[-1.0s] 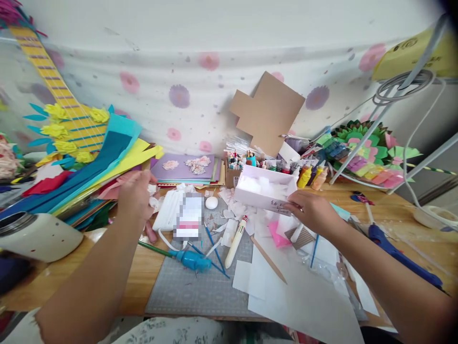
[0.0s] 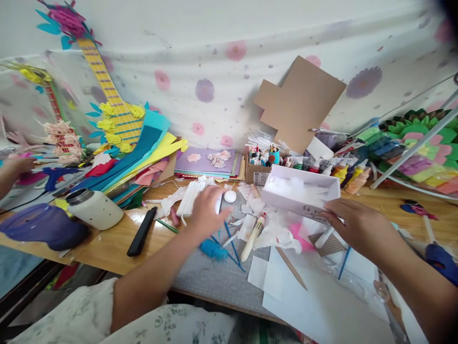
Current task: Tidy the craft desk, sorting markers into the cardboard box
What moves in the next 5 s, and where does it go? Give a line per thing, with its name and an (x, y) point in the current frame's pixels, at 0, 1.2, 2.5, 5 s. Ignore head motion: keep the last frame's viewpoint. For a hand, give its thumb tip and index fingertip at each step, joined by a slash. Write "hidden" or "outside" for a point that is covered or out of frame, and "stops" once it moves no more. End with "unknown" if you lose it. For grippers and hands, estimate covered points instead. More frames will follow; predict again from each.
shallow white box with handwriting: (301, 194) (288, 198) stops
smartphone: (217, 203) (199, 205) (222, 161) (222, 161)
white power bank: (190, 198) (181, 174) (199, 161) (199, 161)
left hand: (229, 208)/(226, 192) (186, 171)/(182, 159) (204, 190)/(205, 185) (195, 199)/(195, 198)
right hand: (324, 211)/(323, 216) (196, 220)/(181, 200) (211, 193)/(210, 195) (317, 121)/(310, 117)

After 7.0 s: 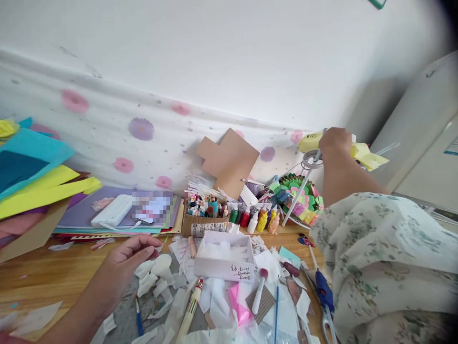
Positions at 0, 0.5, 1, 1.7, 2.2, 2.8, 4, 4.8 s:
blue squeeze bottle: outside outside outside outside (278, 218) (270, 226) stops
small round white case: (162, 263) (162, 263) (162, 263) (162, 263) (162, 263) (162, 263) (226, 264) (271, 194)
white paper piece with red print: hidden hidden outside (148, 322) (162, 315) (156, 320) (118, 308) (145, 331)
left hand: (152, 246)/(154, 245) outside unknown

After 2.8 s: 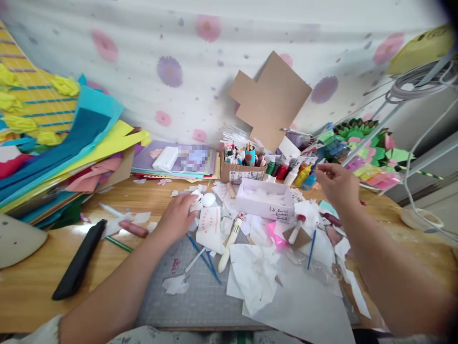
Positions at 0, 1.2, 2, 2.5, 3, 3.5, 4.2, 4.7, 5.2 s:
small round white case: (208, 200) (266, 201) (321, 142) hidden hidden hidden hidden hidden hidden
black utility knife: (80, 259) (80, 259) (80, 259) (80, 259) (80, 259) (88, 229) (96, 199) (87, 206) (87, 202)
dusty pink tube: (133, 229) (133, 229) (133, 229) (133, 229) (133, 229) (130, 229) (161, 208) (179, 195) (157, 196)
white marker with pink ends: (110, 210) (110, 210) (110, 210) (110, 210) (110, 210) (110, 210) (141, 201) (163, 194) (143, 204)
white paper piece with red print: (210, 229) (184, 217) (204, 234) (204, 232) (210, 242) (204, 264) stops
left hand: (196, 209)/(199, 199) (173, 226)/(177, 217) (199, 221)/(206, 212) (198, 220)/(204, 210) (162, 250)/(164, 232) unknown
right hand: (317, 170)/(316, 168) (261, 202)/(258, 192) (319, 145)/(319, 137) (297, 126)/(295, 124) (213, 243)/(198, 232) (120, 237)/(126, 227) unknown

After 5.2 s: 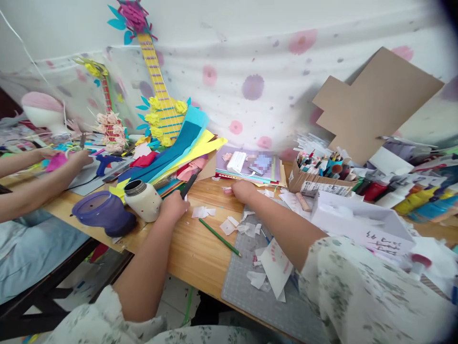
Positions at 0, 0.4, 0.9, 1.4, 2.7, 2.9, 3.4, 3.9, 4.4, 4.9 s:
black utility knife: (188, 185) (206, 197) (248, 219) (267, 229) (160, 269) (278, 289) (305, 204) (308, 197) (285, 196) (286, 200)
dusty pink tube: (228, 190) (271, 201) (300, 265) (334, 273) outside outside outside (410, 260) (388, 160) (354, 164)
white marker with pink ends: (235, 195) (226, 202) (269, 228) (284, 241) outside hidden hidden hidden hidden hidden
white marker with printed barrel: hidden (276, 240) hidden hidden outside outside (359, 280) (370, 247) (375, 165) hidden
left hand: (189, 200)/(185, 199) (231, 220)/(217, 216) (278, 247)/(262, 231) (292, 271)/(279, 254) (175, 307)/(176, 296) outside/(288, 317) (338, 243)/(315, 232) (341, 224)/(321, 219) (307, 205)/(301, 204) (288, 197)/(298, 206)
right hand: (232, 193)/(235, 193) (258, 214)/(262, 215) (308, 271)/(316, 275) (345, 290)/(361, 296) outside outside outside (437, 291)/(399, 264) (399, 169)/(401, 169) (348, 165)/(354, 162)

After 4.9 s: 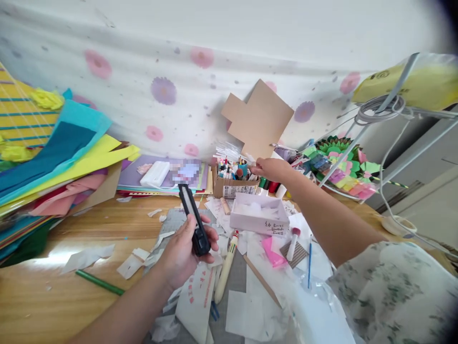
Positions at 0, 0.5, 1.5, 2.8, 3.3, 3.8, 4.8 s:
black utility knife: (194, 219) (216, 233) (248, 174) stops
green pencil: (100, 283) (100, 283) (110, 295) (256, 173) hidden hidden hidden
white paper scrap: (88, 257) (88, 257) (88, 257) (147, 250) hidden hidden hidden
left hand: (194, 215)/(206, 222) (222, 243)/(230, 251) (90, 269)/(108, 253) (154, 267)/(151, 233) outside/(88, 323) outside outside
right hand: (250, 172)/(255, 169) (213, 222)/(217, 215) (301, 256)/(293, 235) (253, 175)/(257, 174) (202, 303)/(197, 281) (139, 240)/(135, 238) (90, 236)/(87, 235)

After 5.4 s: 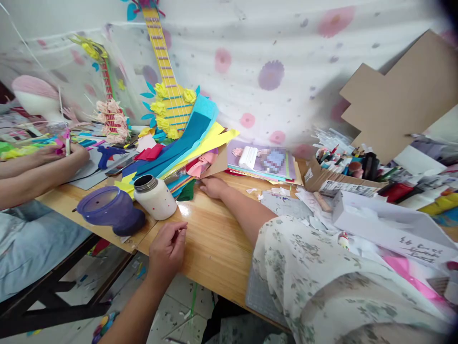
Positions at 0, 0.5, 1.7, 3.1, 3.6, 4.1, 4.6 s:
thin white pen: hidden hidden hidden (263, 181) (362, 141) (345, 157) (338, 158)
left hand: (184, 231)/(187, 226) (192, 283)/(206, 261) (264, 168)/(262, 169) (262, 171)/(260, 174) (286, 201)/(289, 189) (283, 194)/(280, 194) (278, 192)/(275, 189)
right hand: (200, 188)/(198, 182) (248, 191)/(246, 186) (283, 179)/(277, 173) (274, 184)/(274, 182) (395, 119)/(392, 125) (355, 135)/(354, 138) (344, 151)/(346, 152)

